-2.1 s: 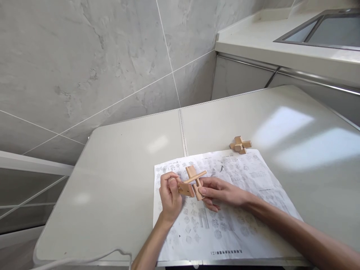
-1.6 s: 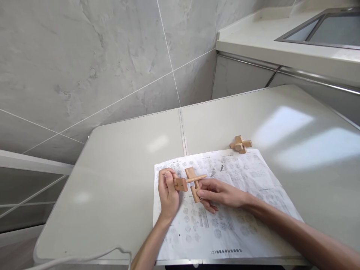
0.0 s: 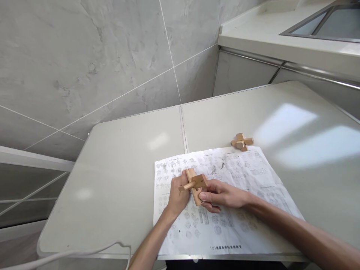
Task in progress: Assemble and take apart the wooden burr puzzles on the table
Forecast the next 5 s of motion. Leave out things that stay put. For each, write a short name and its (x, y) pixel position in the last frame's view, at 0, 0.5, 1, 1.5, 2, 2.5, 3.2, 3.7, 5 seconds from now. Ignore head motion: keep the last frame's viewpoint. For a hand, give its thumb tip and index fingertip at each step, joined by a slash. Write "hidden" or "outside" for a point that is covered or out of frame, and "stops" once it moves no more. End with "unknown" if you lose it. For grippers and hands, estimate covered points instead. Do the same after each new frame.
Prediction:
flat-slat wooden cross puzzle: (195, 184) (192, 179) (204, 156) (219, 144) (223, 144) (220, 145) stops
left hand: (186, 171)/(189, 193) (183, 171)/(185, 192) (188, 170)/(192, 173) (193, 171)/(195, 175) (195, 174)/(197, 177) (191, 170)/(192, 176) (167, 154)/(170, 159) (169, 154)/(171, 160) (171, 154)/(173, 160)
right hand: (200, 197)/(208, 209) (199, 184)/(203, 196) (207, 164)/(211, 175) (218, 151)/(219, 157) (221, 149)/(218, 152) (209, 159)/(212, 167) (207, 160)/(213, 168) (207, 160)/(212, 168) (228, 149)/(241, 167)

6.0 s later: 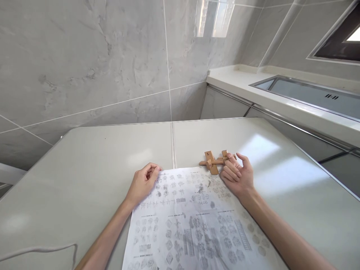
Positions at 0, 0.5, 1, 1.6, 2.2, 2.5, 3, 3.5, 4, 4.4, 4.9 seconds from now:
light wooden block burr puzzle: (226, 156) (228, 158) (229, 158) (243, 155) (205, 188) (193, 203) (179, 191) (185, 200) (185, 196) (184, 195) (180, 187)
left hand: (161, 168)/(161, 175) (161, 168)/(161, 175) (161, 167)/(161, 175) (161, 167)/(161, 175) (173, 180)/(173, 182) (198, 224)/(198, 191) (183, 211)/(184, 179) (191, 229)/(190, 189) (199, 220)/(187, 185) (198, 215)/(185, 183) (189, 199)/(178, 179)
right hand: (234, 153)/(232, 158) (228, 153)/(225, 153) (226, 152)/(226, 154) (234, 151)/(235, 157) (200, 204)/(204, 215) (192, 224)/(199, 233) (192, 212)/(191, 215) (187, 209)/(189, 215) (189, 196)/(192, 198) (189, 197)/(187, 192) (188, 198)/(185, 189)

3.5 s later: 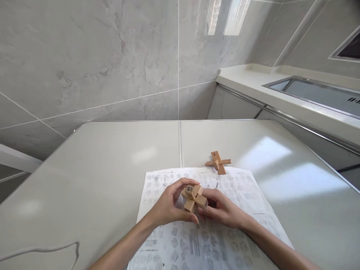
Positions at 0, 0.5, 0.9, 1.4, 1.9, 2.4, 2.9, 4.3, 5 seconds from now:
light wooden block burr puzzle: (194, 198) (194, 194) (193, 193) (188, 185) (189, 184) (192, 190) (189, 183) (187, 192) (187, 191)
left hand: (200, 228)/(198, 187) (207, 219)/(195, 184) (206, 214)/(193, 182) (198, 197)/(186, 176) (197, 197)/(186, 175) (205, 209)/(194, 181) (195, 195)/(182, 174) (195, 204)/(185, 183) (191, 199)/(189, 181)
right hand: (195, 207)/(197, 213) (196, 195)/(199, 197) (197, 196)/(194, 190) (195, 197)/(192, 187) (196, 193)/(195, 191) (198, 192)/(193, 188) (201, 185)/(198, 186) (197, 189)/(197, 193) (201, 189)/(205, 193)

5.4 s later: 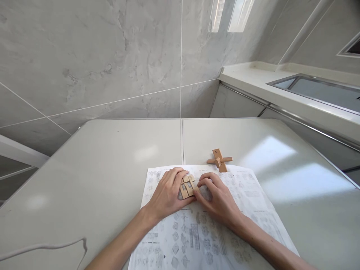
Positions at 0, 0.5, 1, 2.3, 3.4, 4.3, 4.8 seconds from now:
flat-slat wooden cross puzzle: (219, 160) (219, 160) (219, 160) (219, 160) (220, 160) (200, 199) (196, 193)
light wooden block burr puzzle: (187, 187) (184, 186) (164, 170) (159, 170) stops
left hand: (196, 195)/(191, 176) (193, 191)/(189, 175) (172, 175)/(169, 161) (170, 175)/(167, 157) (199, 200)/(203, 190) (198, 249)/(206, 183) (201, 233)/(201, 177)
right hand: (197, 189)/(199, 190) (197, 190)/(192, 182) (198, 188)/(195, 185) (203, 180)/(200, 184) (215, 163)/(212, 171) (211, 211)/(223, 220) (209, 203)/(221, 213)

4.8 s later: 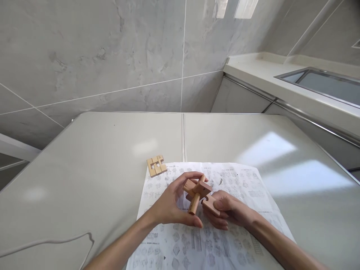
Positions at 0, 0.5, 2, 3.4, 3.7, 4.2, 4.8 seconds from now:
flat-slat wooden cross puzzle: (199, 194) (199, 191) (202, 185) (208, 203) (208, 201) (209, 196) (216, 184)
slotted wooden slat: hidden hidden hidden (196, 200) (193, 197) (191, 192) (177, 175)
left hand: (205, 241)/(204, 177) (201, 211)/(204, 182) (192, 185)/(185, 192) (204, 243)/(204, 181) (199, 237)/(200, 179) (198, 226)/(196, 177) (191, 197)/(180, 160)
right hand: (212, 205)/(225, 216) (211, 198)/(224, 211) (214, 196)/(228, 209) (220, 209)/(236, 213) (220, 206)/(237, 211) (221, 203)/(237, 207) (226, 190)/(240, 201)

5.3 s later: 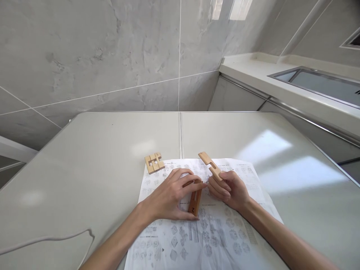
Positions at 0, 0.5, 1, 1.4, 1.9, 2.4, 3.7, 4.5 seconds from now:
flat-slat wooden cross puzzle: (211, 165) (209, 167) (208, 168) (210, 200) (199, 185) (197, 192) hidden hidden
slotted wooden slat: (195, 200) (192, 195) (181, 184) hidden hidden hidden hidden hidden
slotted wooden slat: (177, 186) (177, 186) (177, 186) (177, 186) (177, 186) (177, 186) hidden (158, 176)
left hand: (198, 220)/(209, 187) (196, 216)/(206, 193) (182, 186)/(193, 173) (203, 211)/(208, 189) (196, 190)/(195, 183) (194, 195)/(192, 189) (189, 191)/(197, 183) (183, 188)/(191, 190)
right hand: (217, 174)/(231, 190) (215, 176)/(230, 192) (209, 180)/(221, 197) (213, 205)/(233, 210) (207, 171)/(218, 189) (204, 172)/(215, 191) stops

